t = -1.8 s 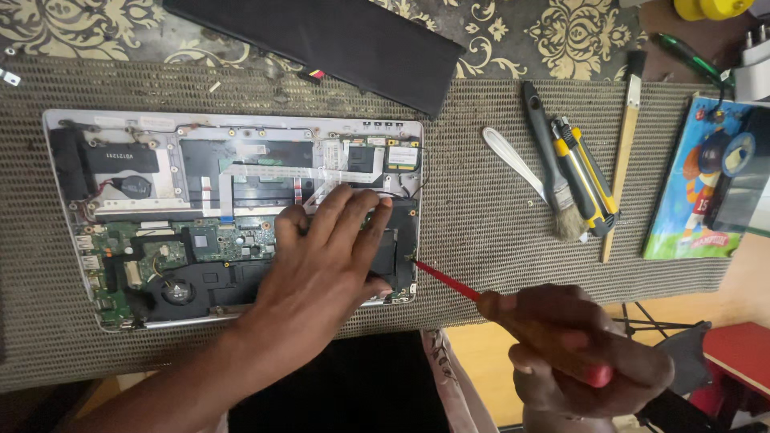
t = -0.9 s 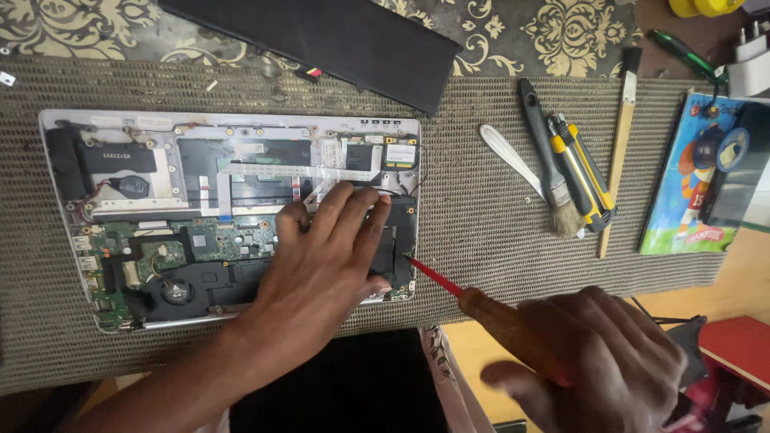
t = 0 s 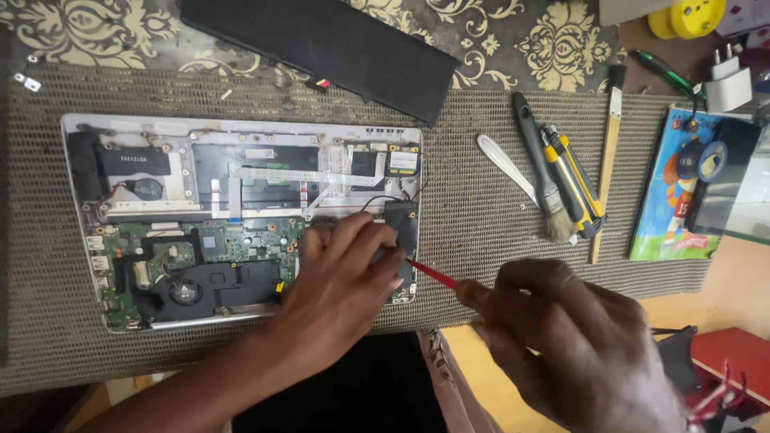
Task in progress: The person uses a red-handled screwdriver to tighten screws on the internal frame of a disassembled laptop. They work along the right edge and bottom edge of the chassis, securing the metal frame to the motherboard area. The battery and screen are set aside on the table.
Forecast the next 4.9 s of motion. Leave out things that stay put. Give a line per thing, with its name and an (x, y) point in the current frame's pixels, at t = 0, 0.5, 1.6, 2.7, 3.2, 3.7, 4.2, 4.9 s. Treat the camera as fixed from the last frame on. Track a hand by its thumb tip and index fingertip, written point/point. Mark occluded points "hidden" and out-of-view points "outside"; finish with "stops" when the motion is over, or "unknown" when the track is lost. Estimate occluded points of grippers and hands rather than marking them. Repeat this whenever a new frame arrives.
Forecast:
red-handled screwdriver: (479, 297) (493, 296) (495, 294) (621, 315) (502, 321) (481, 250) (484, 283) hidden
left hand: (387, 284)/(399, 258) (403, 274)/(405, 260) (404, 268)/(410, 251) (403, 266)/(409, 251) (336, 225)/(335, 215) (305, 96)/(301, 97) (287, 148)/(313, 133) (365, 191)/(384, 180)
right hand: (481, 318)/(474, 286) (493, 323)/(484, 288) (518, 326)/(488, 292) (693, 325)/(675, 289) (461, 226)/(445, 211) (435, 224)/(424, 216) (424, 218)/(414, 188) (422, 205)/(417, 197)

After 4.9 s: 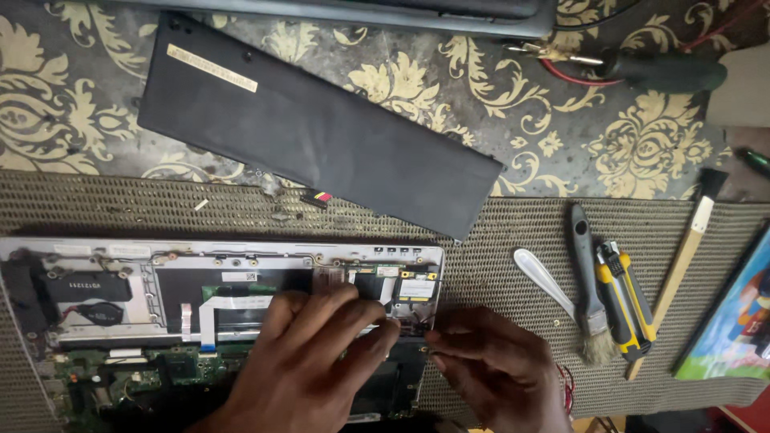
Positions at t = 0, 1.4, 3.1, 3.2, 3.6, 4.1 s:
red-handled screwdriver: hidden hidden hidden (579, 365) (573, 366) (591, 351)
left hand: (363, 346)/(389, 330) (402, 324)/(401, 322) (431, 344)/(425, 317) (428, 356)/(423, 317) (421, 366)/(417, 316) (421, 409)/(428, 356)
right hand: (433, 357)/(429, 349) (463, 347)/(450, 334) unknown

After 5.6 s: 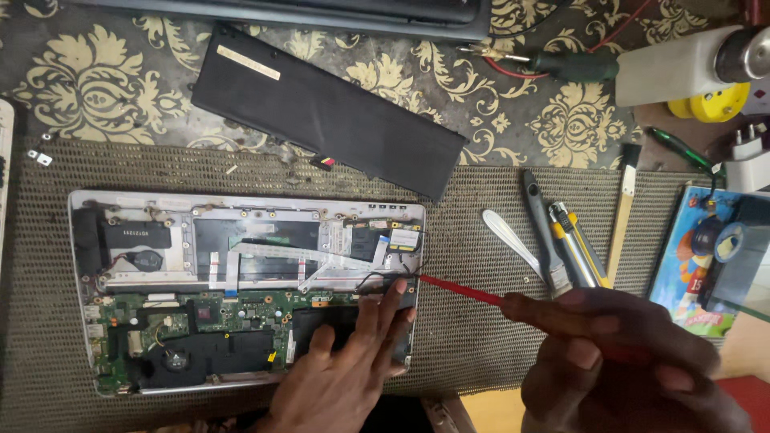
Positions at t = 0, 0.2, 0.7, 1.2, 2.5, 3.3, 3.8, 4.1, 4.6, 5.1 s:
red-handled screwdriver: (544, 315) (539, 306) (578, 295) hidden hidden hidden hidden hidden hidden hidden
small wireless card with white label: (404, 238) (404, 238) (404, 238) (408, 236) (409, 259) (400, 263) stops
left hand: (394, 361)/(407, 303) (398, 358)/(409, 302) (406, 361)/(411, 301) (404, 352)/(414, 303) (407, 357)/(411, 304) (401, 349)/(412, 300) (411, 357)/(412, 303) stops
right hand: (582, 335)/(598, 330) (572, 318)/(535, 336) (570, 266)/(590, 247) (409, 244)/(400, 208) (415, 251)/(408, 243) (414, 254)/(401, 252) (413, 257)/(397, 252) (410, 253)/(395, 252) (413, 255)/(396, 254) (416, 256)/(394, 254)

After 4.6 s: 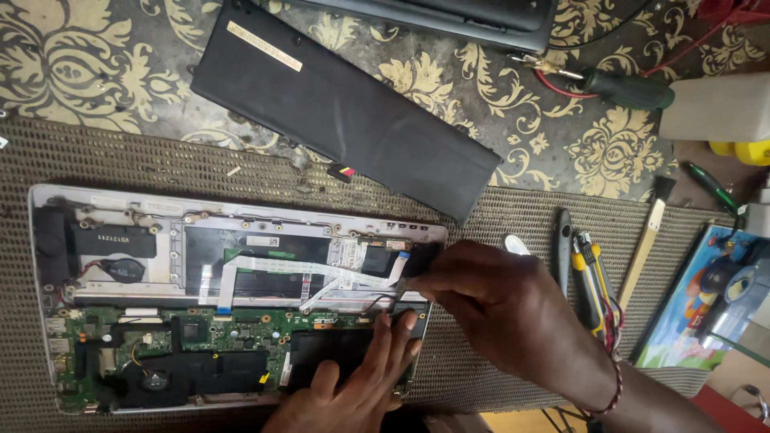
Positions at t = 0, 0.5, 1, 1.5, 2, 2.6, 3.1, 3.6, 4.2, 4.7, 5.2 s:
red-handled screwdriver: hidden hidden hidden hidden hidden (594, 340) (602, 366) hidden hidden hidden hidden
left hand: (408, 386)/(419, 332) (409, 386)/(419, 333) (407, 388)/(419, 333) (405, 388)/(420, 335) (410, 393)/(419, 335) (414, 394)/(413, 327) (420, 392)/(410, 322) (413, 395)/(410, 328) (409, 399)/(388, 346) stops
right hand: (430, 288)/(411, 285) (432, 288)/(408, 284) (435, 298)/(411, 285) (465, 304)/(411, 286) (468, 299)/(424, 290) (460, 327)/(424, 288) (472, 323)/(432, 295) (475, 318)/(456, 308) (452, 293)/(448, 283) (440, 291)/(434, 284) (446, 299)/(433, 302)

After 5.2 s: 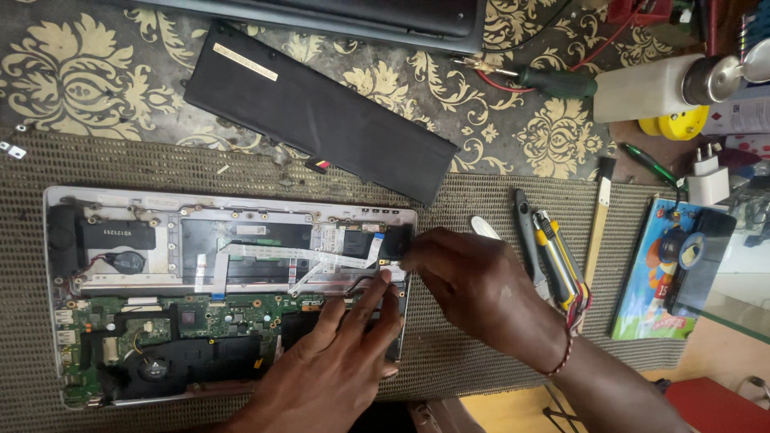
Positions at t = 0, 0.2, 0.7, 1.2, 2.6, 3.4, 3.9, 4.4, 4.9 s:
red-handled screwdriver: hidden hidden hidden hidden (556, 302) (265, 105) (264, 104) (366, 144) (560, 383)
tiny dark screw: hidden hidden hidden hidden hidden (184, 186) (182, 186) (201, 210) (413, 318)
left hand: (392, 370)/(374, 324) (396, 378)/(363, 330) (393, 368)/(372, 324) (395, 367)/(372, 326) (379, 370)/(386, 325) (378, 360)/(377, 324) (374, 361)/(376, 326) (378, 368)/(380, 328) (362, 367)/(394, 321)
right hand: (417, 263)/(405, 265) (414, 265)/(390, 244) (411, 260)/(403, 265) (408, 273)/(393, 258) (552, 317)/(620, 271) (260, 129)/(287, 11) (257, 121)/(279, 10) (366, 157)/(458, 38) (600, 422)/(691, 415)

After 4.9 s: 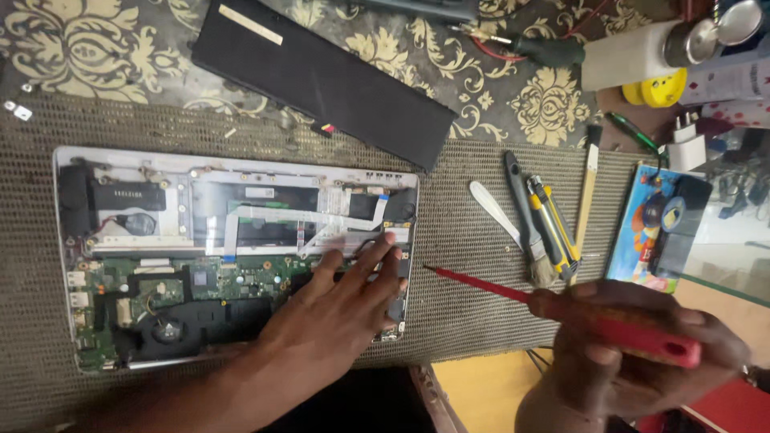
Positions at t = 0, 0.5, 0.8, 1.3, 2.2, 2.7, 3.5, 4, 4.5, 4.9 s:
red-handled screwdriver: (565, 310) (535, 292) (533, 291) (531, 289) (530, 313) (513, 319) (520, 323) (543, 302) (541, 262) (533, 244)
tiny dark screw: (425, 266) (413, 257) (412, 255) (414, 254) (413, 255) (404, 255) (414, 259) (426, 264) (423, 264) (420, 255)
left hand: (371, 327)/(401, 282) (371, 326)/(396, 285) (373, 329)/(399, 284) (373, 328)/(400, 281) (398, 330)/(393, 289) (378, 331)/(403, 279) (383, 332)/(391, 302) (395, 324)/(410, 265) (393, 320)/(413, 266) (389, 321)/(414, 265)
right hand: (604, 337)/(683, 326) (565, 313)/(616, 301) (563, 316)/(616, 300) (559, 314)/(610, 301) (556, 341)/(610, 341) (526, 338)/(516, 328) (541, 354)/(599, 360) (573, 323)/(625, 311) (582, 261)/(610, 248) (576, 229)/(598, 228)

